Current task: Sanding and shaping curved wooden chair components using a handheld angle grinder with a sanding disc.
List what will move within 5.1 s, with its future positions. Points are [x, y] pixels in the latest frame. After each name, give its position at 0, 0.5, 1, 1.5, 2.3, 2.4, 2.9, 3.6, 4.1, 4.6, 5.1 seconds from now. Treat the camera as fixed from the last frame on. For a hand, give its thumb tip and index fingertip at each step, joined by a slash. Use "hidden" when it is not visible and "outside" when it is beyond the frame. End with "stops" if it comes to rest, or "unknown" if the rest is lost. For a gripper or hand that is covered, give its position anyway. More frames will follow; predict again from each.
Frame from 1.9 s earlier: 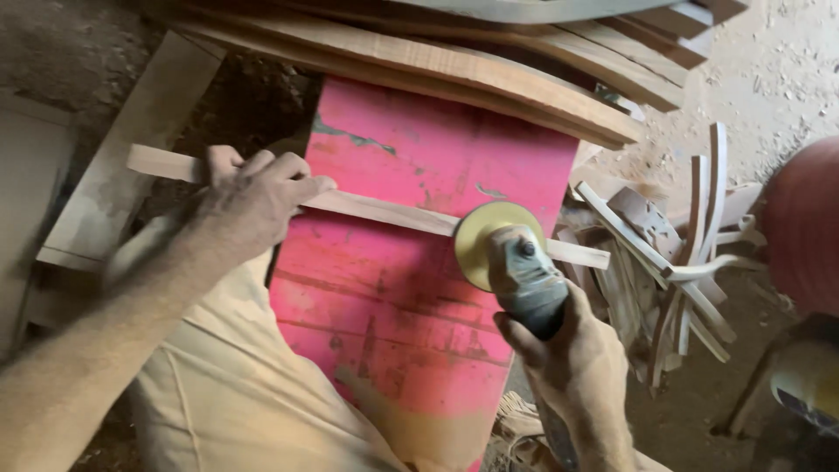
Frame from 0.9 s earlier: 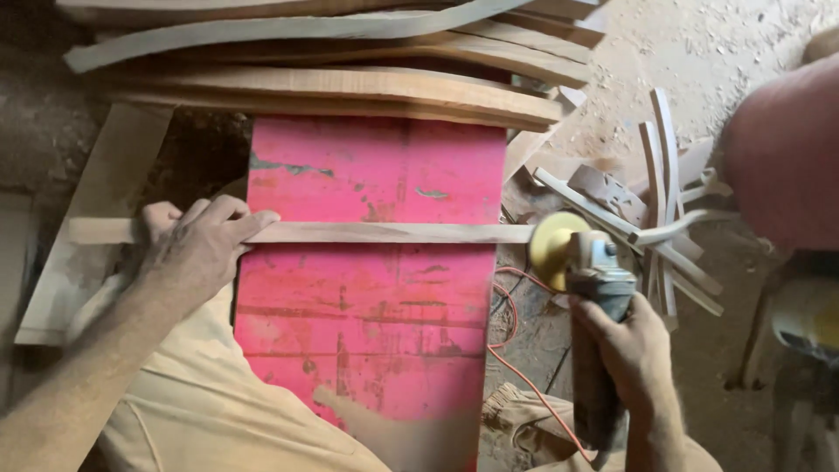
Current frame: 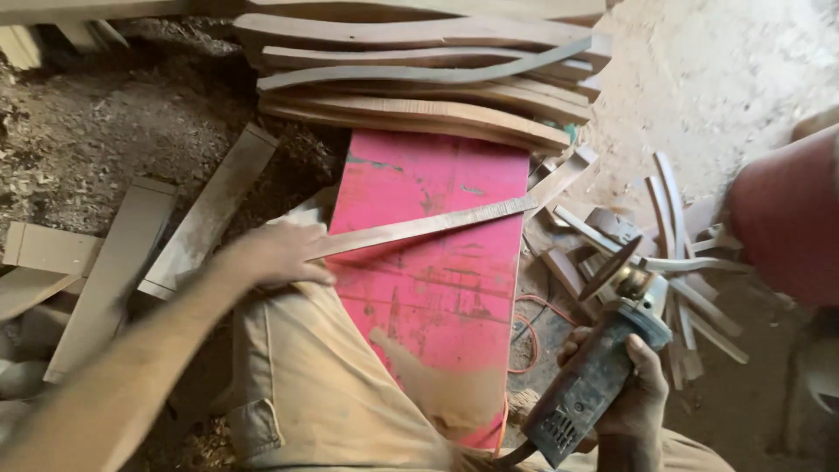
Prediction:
angle grinder with yellow sanding disc: [611, 349] [516, 333] [477, 283] [547, 266] [564, 268] [551, 268] [564, 268] [495, 275] [521, 272] stops
curved wooden chair slat: [367, 237] [344, 261] [338, 265] [331, 265] stops
left hand: [330, 283]/[316, 246] [336, 276]/[322, 260] [312, 266]/[313, 261] [305, 267]/[304, 262] [304, 275]/[301, 265] [302, 275]/[300, 264] [302, 272]/[302, 263] [297, 273]/[292, 266] [294, 280]/[289, 273] [298, 283]/[290, 268] [296, 274]/[285, 271]
right hand: [637, 337]/[593, 321] [505, 343]/[511, 324] [459, 297]/[486, 280] [524, 273]/[558, 271] [542, 269]/[572, 270] [538, 269]/[566, 269] [541, 267]/[570, 272] [482, 285]/[503, 264] [510, 280]/[537, 272] [520, 285]/[547, 273] [517, 283]/[545, 272]

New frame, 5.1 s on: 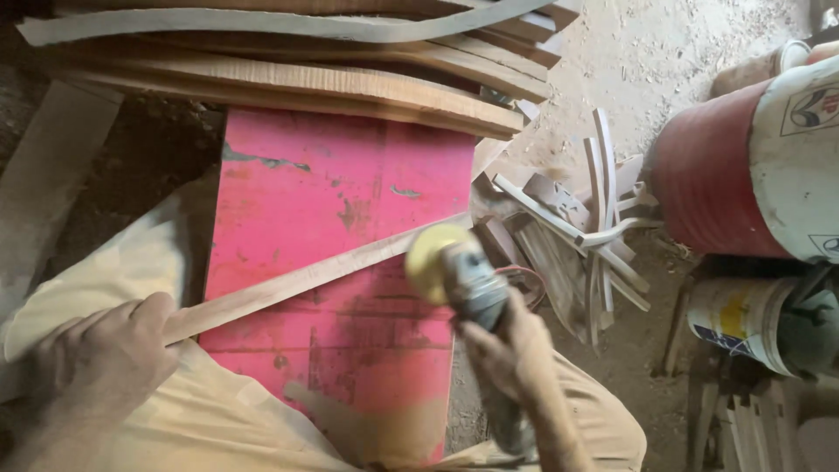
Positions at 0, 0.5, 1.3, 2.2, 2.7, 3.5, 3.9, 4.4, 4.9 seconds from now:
angle grinder with yellow sanding disc: [480, 303] [480, 311] [394, 344] [449, 308] [394, 333] [439, 332] [402, 346] [496, 305] [417, 340]
curved wooden chair slat: [220, 311] [220, 310] [211, 308] [218, 311] [225, 307] [238, 302] stops
left hand: [168, 326]/[147, 330] [165, 331]/[152, 324] [181, 332]/[154, 323] stops
right hand: [469, 322]/[499, 297] [470, 326]/[496, 301] [378, 372]/[408, 333] [423, 331]/[454, 297] [370, 369]/[396, 327] [411, 357]/[443, 316] [388, 371]/[413, 329] [470, 320]/[504, 299] [392, 360]/[421, 321]

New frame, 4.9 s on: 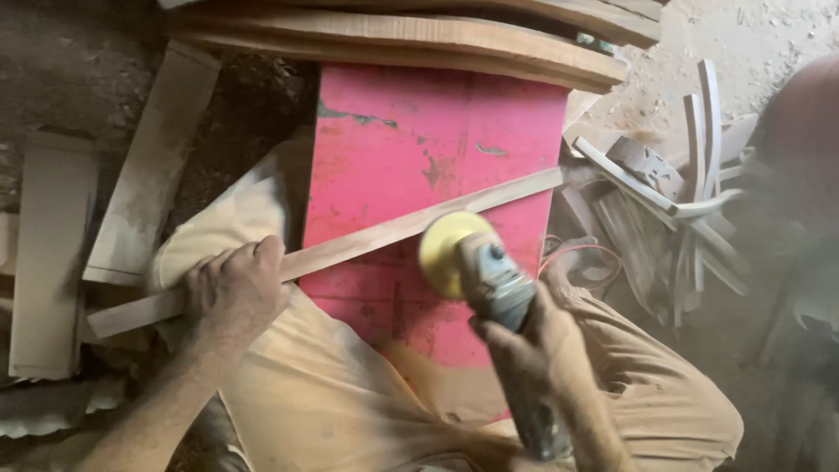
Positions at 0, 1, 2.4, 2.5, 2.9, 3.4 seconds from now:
angle grinder with yellow sanding disc: [505, 303] [519, 281] [539, 275] [506, 289] [508, 292] [442, 317]
curved wooden chair slat: [330, 252] [325, 255] [349, 243] [351, 243] [339, 244] [332, 248]
left hand: [277, 276]/[266, 264] [275, 275]/[269, 266] [259, 269]/[255, 268] [263, 270]/[256, 268] [257, 263]/[254, 265] [248, 267]/[247, 272]
right hand: [480, 318]/[509, 285] [506, 298]/[532, 266] [521, 297]/[543, 264] [484, 313]/[501, 278] [484, 317]/[501, 285] [426, 344]/[453, 289]

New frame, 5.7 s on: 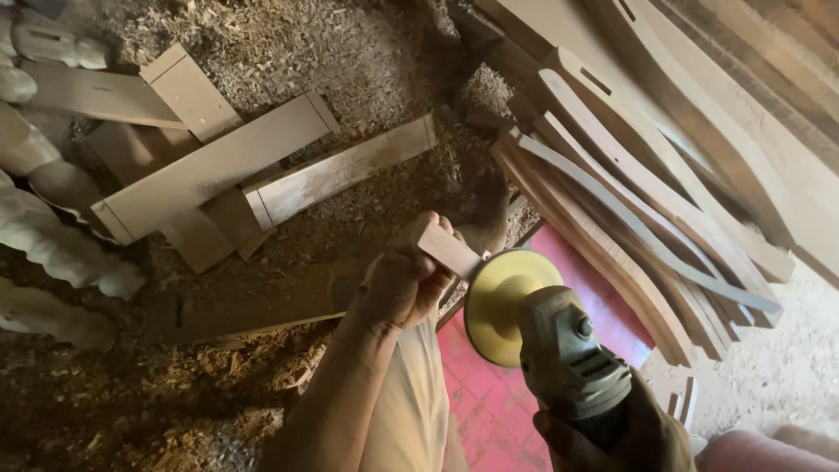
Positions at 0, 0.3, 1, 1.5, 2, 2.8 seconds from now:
angle grinder with yellow sanding disc: [577, 380] [558, 352] [551, 355] [570, 383] [590, 399] [596, 417]
curved wooden chair slat: [472, 266] [441, 247] [427, 247] [469, 271] [492, 288] [479, 289]
left hand: [439, 248]/[436, 225] [431, 261]/[434, 225] [430, 262]/[428, 237] [398, 255]/[399, 215] [370, 245]/[374, 202] [341, 222]/[350, 192]
right hand: [547, 416]/[567, 346] [530, 399]/[552, 323] [521, 407]/[553, 331] [541, 427]/[574, 359] [564, 428]/[576, 373] [579, 429]/[585, 401]

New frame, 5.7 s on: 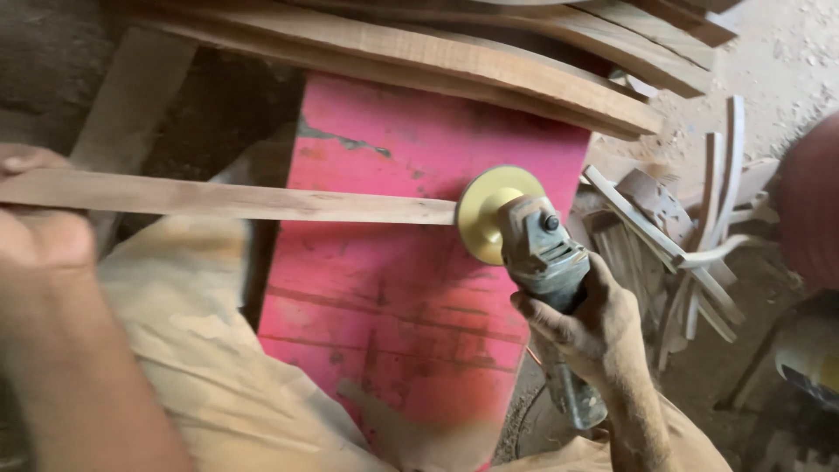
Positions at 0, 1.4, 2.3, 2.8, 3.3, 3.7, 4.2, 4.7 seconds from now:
angle grinder with yellow sanding disc: [549, 273] [410, 406] hidden hidden [464, 356] [436, 338] [483, 348] [522, 316]
curved wooden chair slat: [282, 205] [333, 216] [317, 221] [312, 222] [176, 195] [177, 179] [258, 231] [332, 214]
left hand: outside outside/[0, 84] outside/[15, 79] [129, 171]/[150, 95] [169, 218]/[152, 173] [181, 211]/[161, 166] [74, 215]/[91, 131] [20, 191]/[55, 125]
right hand: [518, 299]/[562, 255] [394, 451]/[432, 354] unknown

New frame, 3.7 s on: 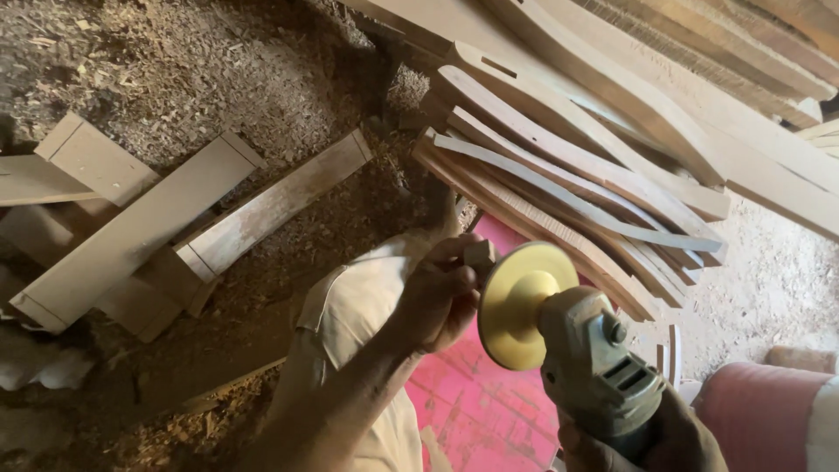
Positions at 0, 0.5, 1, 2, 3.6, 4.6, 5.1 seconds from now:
angle grinder with yellow sanding disc: [604, 384] [591, 416] [593, 414] [639, 455] [573, 430] [545, 406] [575, 423]
curved wooden chair slat: [482, 260] [517, 299] [513, 304] [465, 297] [514, 301] [519, 304] [525, 311]
left hand: [477, 275]/[473, 250] [439, 258]/[447, 223] [389, 233]/[404, 207] [359, 214]/[374, 214] [448, 248]/[470, 226] [429, 252]/[449, 227] [415, 234]/[423, 222]
right hand: [567, 434]/[588, 371] [572, 452]/[585, 386] [575, 444]/[584, 401] [631, 460]/[629, 449] [539, 469]/[560, 413] [520, 440]/[539, 391] [556, 439]/[570, 417]

